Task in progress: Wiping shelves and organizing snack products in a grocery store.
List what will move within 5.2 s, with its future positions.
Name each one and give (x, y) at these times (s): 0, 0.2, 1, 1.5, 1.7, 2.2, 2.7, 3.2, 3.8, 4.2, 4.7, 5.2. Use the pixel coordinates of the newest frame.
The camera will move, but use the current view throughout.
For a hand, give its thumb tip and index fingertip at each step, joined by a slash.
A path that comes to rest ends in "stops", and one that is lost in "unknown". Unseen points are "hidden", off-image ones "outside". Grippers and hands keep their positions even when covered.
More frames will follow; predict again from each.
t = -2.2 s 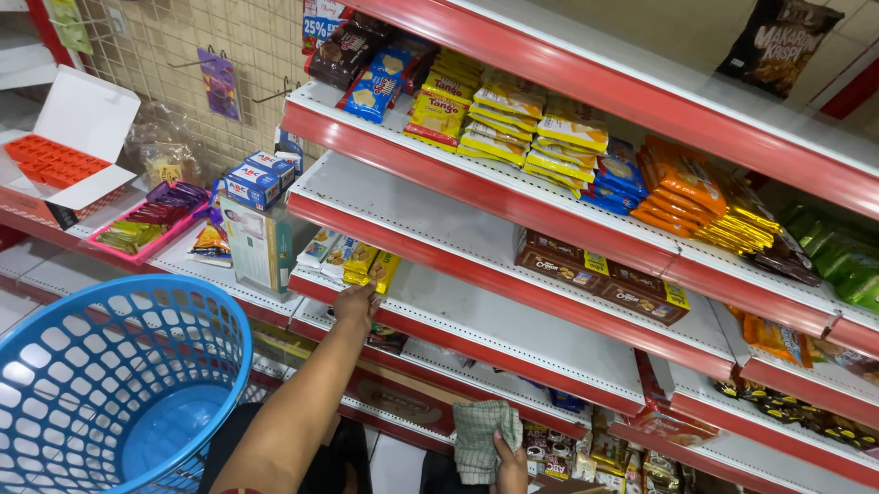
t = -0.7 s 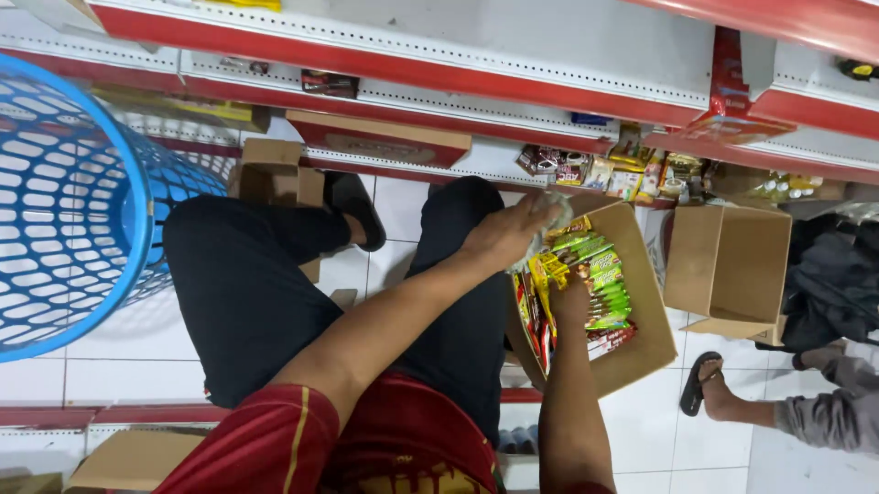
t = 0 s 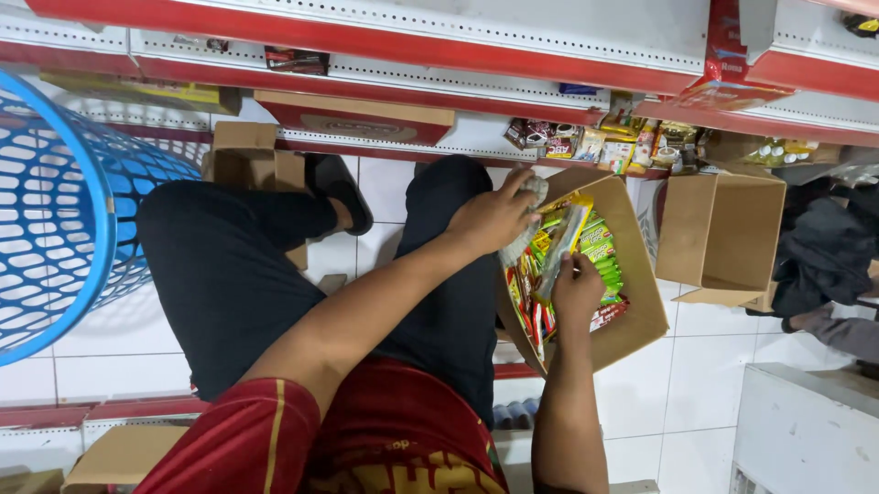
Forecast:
green checked cloth: (525, 220) (521, 256) (410, 272) (370, 207) (354, 241) (358, 321) (376, 202) (374, 324) (391, 267) (389, 270) (456, 176) (458, 179)
yellow Durian biscuit pack: (566, 244) (532, 200) (349, 257) (376, 278) (369, 246) (366, 237) (380, 276) (351, 228) (383, 229) (380, 219) (193, 17) hidden
left hand: (526, 222)/(535, 202) (538, 244)/(536, 213) (361, 263)/(355, 199) (373, 257)/(389, 232) (338, 231)/(372, 200) (328, 217)/(371, 204) (355, 221)/(397, 233) (341, 205)/(339, 182) (354, 249)/(375, 258) (357, 267)/(366, 240) (208, 85)/(184, 44) outside
right hand: (565, 256)/(566, 261) (538, 245)/(543, 237) (405, 268)/(408, 245) (407, 242)/(380, 192) (386, 275)/(357, 242) (405, 320)/(361, 311) (420, 226)/(388, 195) (406, 324)/(366, 318) (423, 272)/(392, 243) (414, 279)/(390, 247) (468, 185)/(473, 155) (469, 186)/(474, 162)

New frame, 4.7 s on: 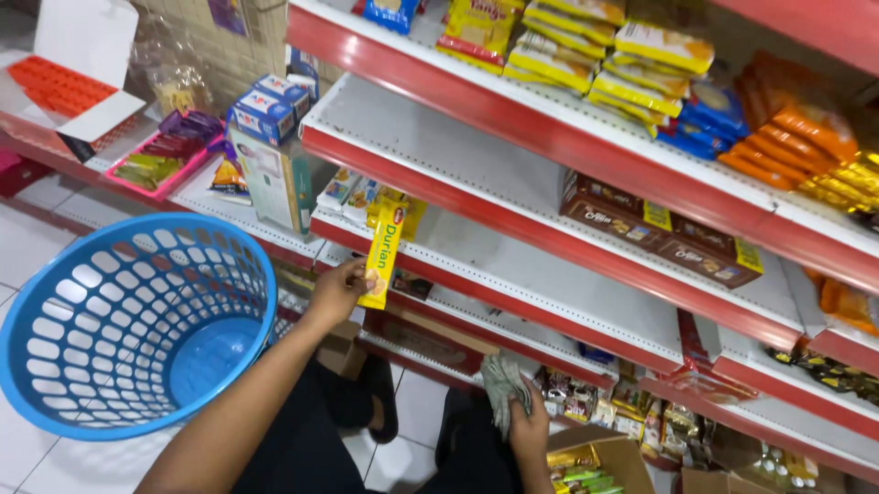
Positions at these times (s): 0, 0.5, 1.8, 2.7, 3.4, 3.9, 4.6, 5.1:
green checked cloth: (504, 387) (501, 394) (508, 390) (601, 419) (598, 423) (580, 404) (469, 409) (452, 356)
yellow Durian biscuit pack: (383, 251) hidden (395, 199) stops
green Sari Gandum pack: hidden hidden hidden (597, 478) outside (592, 442) (428, 425) (419, 417)
left hand: (372, 283)/(370, 261) (387, 194)/(378, 187) (458, 304)/(456, 287) (586, 431)/(591, 430) (584, 433)/(590, 431) (580, 420)/(580, 411) (442, 418)/(458, 408) (424, 386)/(434, 371)
right hand: (512, 397)/(520, 375) (509, 402)/(516, 383) (516, 398)/(531, 390) (595, 491)/outside outside (571, 472)/(583, 470) (456, 421)/(459, 407) (467, 386)/(468, 354)

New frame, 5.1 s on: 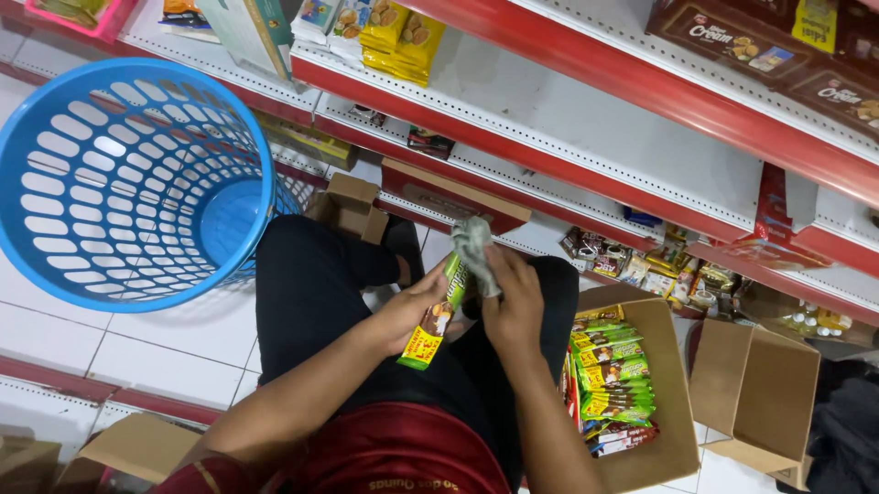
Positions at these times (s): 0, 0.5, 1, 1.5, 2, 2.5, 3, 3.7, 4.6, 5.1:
green checked cloth: (475, 250) (451, 333) (447, 266) (426, 341) (453, 284) (529, 247) (525, 252) (528, 252) (570, 265) (618, 306)
green Sari Gandum pack: (438, 309) (422, 265) (442, 297) (436, 255) (478, 201) (461, 93) (462, 81) (455, 70) (460, 75) (460, 75)
left hand: (442, 279)/(454, 259) (419, 237)/(426, 235) (414, 242)/(467, 251) (438, 240)/(422, 207) (455, 244)/(461, 235) (453, 116)/(452, 114) (471, 159)/(452, 124) (484, 149)/(456, 95) (576, 278)/(569, 234) (604, 316)/(624, 280)
right hand: (492, 283)/(495, 248) (468, 344)/(463, 321) (470, 299)/(460, 257) (450, 356)/(432, 325) (473, 294)/(458, 262) (535, 263)/(543, 238) (534, 265)/(542, 242) (536, 266)/(544, 243) (557, 307)/(569, 277) (614, 376)/(634, 399)

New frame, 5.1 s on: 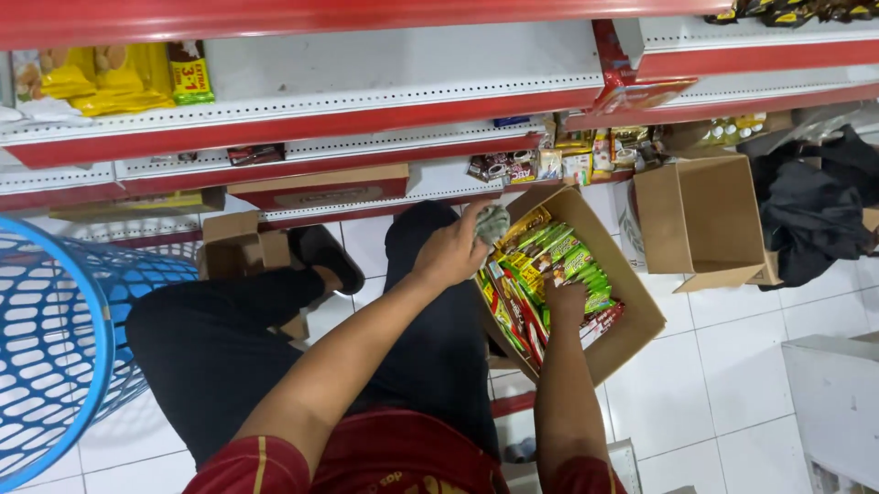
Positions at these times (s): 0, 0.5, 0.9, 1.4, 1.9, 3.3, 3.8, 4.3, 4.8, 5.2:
green checked cloth: (490, 226) (492, 225) (423, 264) (350, 268) (363, 255) (269, 319) (306, 349) (314, 285) (364, 241) (365, 244)
green Sari Gandum pack: (560, 268) (562, 271) (446, 247) (285, 306) (253, 318) (270, 285) (265, 264) (267, 192) (221, 79) (193, 69)
left hand: (482, 242)/(484, 198) (476, 249)/(497, 229) (429, 244)/(440, 233) (283, 290)/(318, 271) (278, 305)/(253, 254) (225, 264)/(290, 242) (276, 268)/(258, 238) (287, 245)/(272, 196) (225, 90)/(210, 62) (240, 104)/(194, 58)
right hand: (545, 277)/(573, 288) (549, 278)/(549, 282) (445, 293)/(441, 283) (348, 293)/(339, 298) (364, 274)/(363, 246) (312, 328)/(268, 307) (333, 342)/(304, 324) (340, 286)/(308, 252) (383, 248)/(378, 227) (386, 251)/(380, 230)

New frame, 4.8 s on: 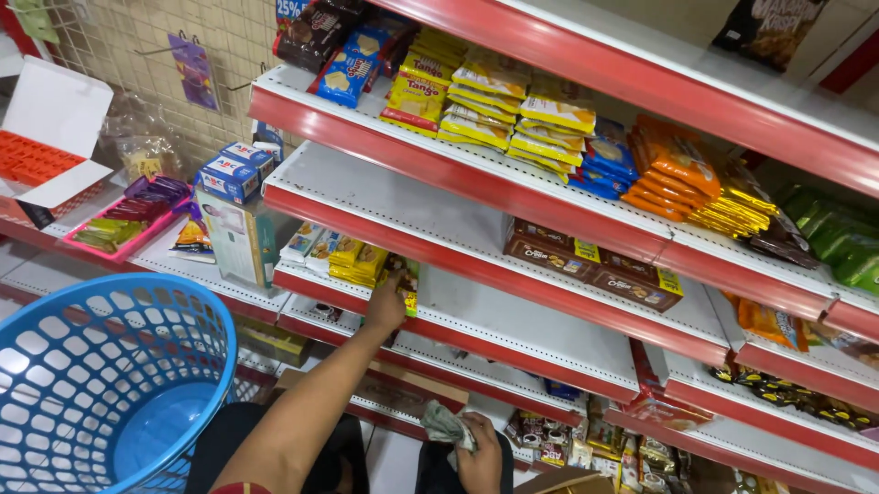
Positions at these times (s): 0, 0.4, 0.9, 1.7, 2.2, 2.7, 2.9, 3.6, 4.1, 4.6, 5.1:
green checked cloth: (446, 425) (447, 429) (446, 428) (447, 432) (448, 432) (446, 430) (447, 430) (446, 429) (452, 418) (521, 425) (552, 440)
green Sari Gandum pack: (409, 285) (398, 276) (394, 274) (409, 282) stops
left hand: (407, 291)/(407, 276) (409, 301)/(400, 271) (400, 291)/(394, 293) (412, 308)/(408, 312) (403, 308)/(402, 314) (430, 331)/(405, 298) (430, 329)/(406, 297) (435, 326)/(407, 298) (443, 332)/(423, 305) (527, 441)/(518, 409) (536, 465)/(556, 444)
right hand: (459, 438)/(462, 419) (461, 442)/(462, 422) (460, 444)/(462, 422) (459, 446)/(461, 426) (458, 445)/(461, 427) (459, 444)/(461, 425) (460, 445)/(461, 424) (459, 444)/(460, 423) (463, 433)/(468, 413) (501, 482)/(523, 447) outside

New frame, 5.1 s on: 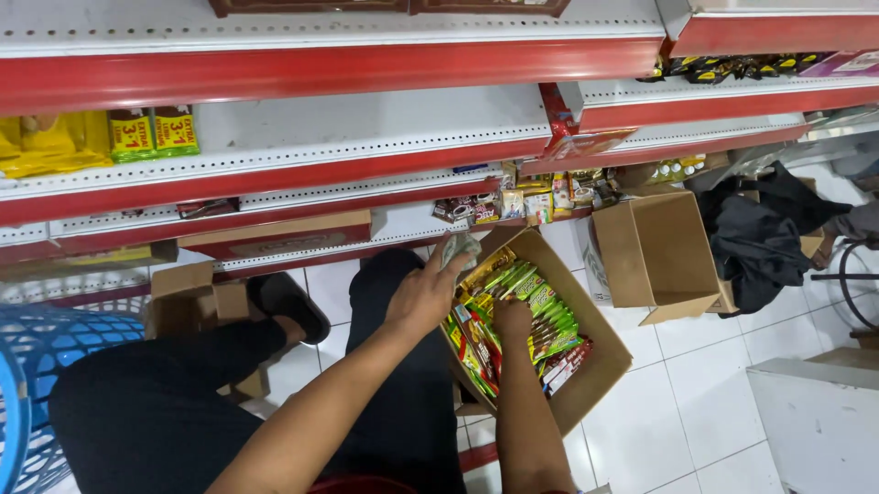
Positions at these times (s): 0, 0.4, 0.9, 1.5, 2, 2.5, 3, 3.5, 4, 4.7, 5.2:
green checked cloth: (459, 251) (459, 250) (460, 243) (281, 320) (287, 318) (302, 332) (230, 288) (286, 376) (215, 310) (259, 425) (298, 321)
green Sari Gandum pack: hidden hidden (516, 299) (262, 345) (265, 348) (246, 336) (246, 360) (231, 339) (239, 367) (251, 327) (267, 216)
left hand: (448, 283)/(464, 254) (451, 281)/(464, 256) (453, 283)/(470, 264) (259, 337)/(275, 322) (248, 338)/(278, 319) (245, 328)/(261, 311) (243, 350)/(245, 300) (209, 327)/(220, 301) (177, 328)/(255, 310) (245, 327)/(211, 294) (290, 254)/(281, 218)
right hand: (501, 297)/(506, 304) (487, 307)/(504, 310) (529, 307)/(530, 312) (303, 322)/(304, 308) (276, 329)/(272, 329) (293, 340)/(309, 306) (256, 313)/(227, 283) (307, 388)/(281, 367) (244, 345)/(217, 311) (284, 420)/(242, 391) (323, 326)/(293, 292)

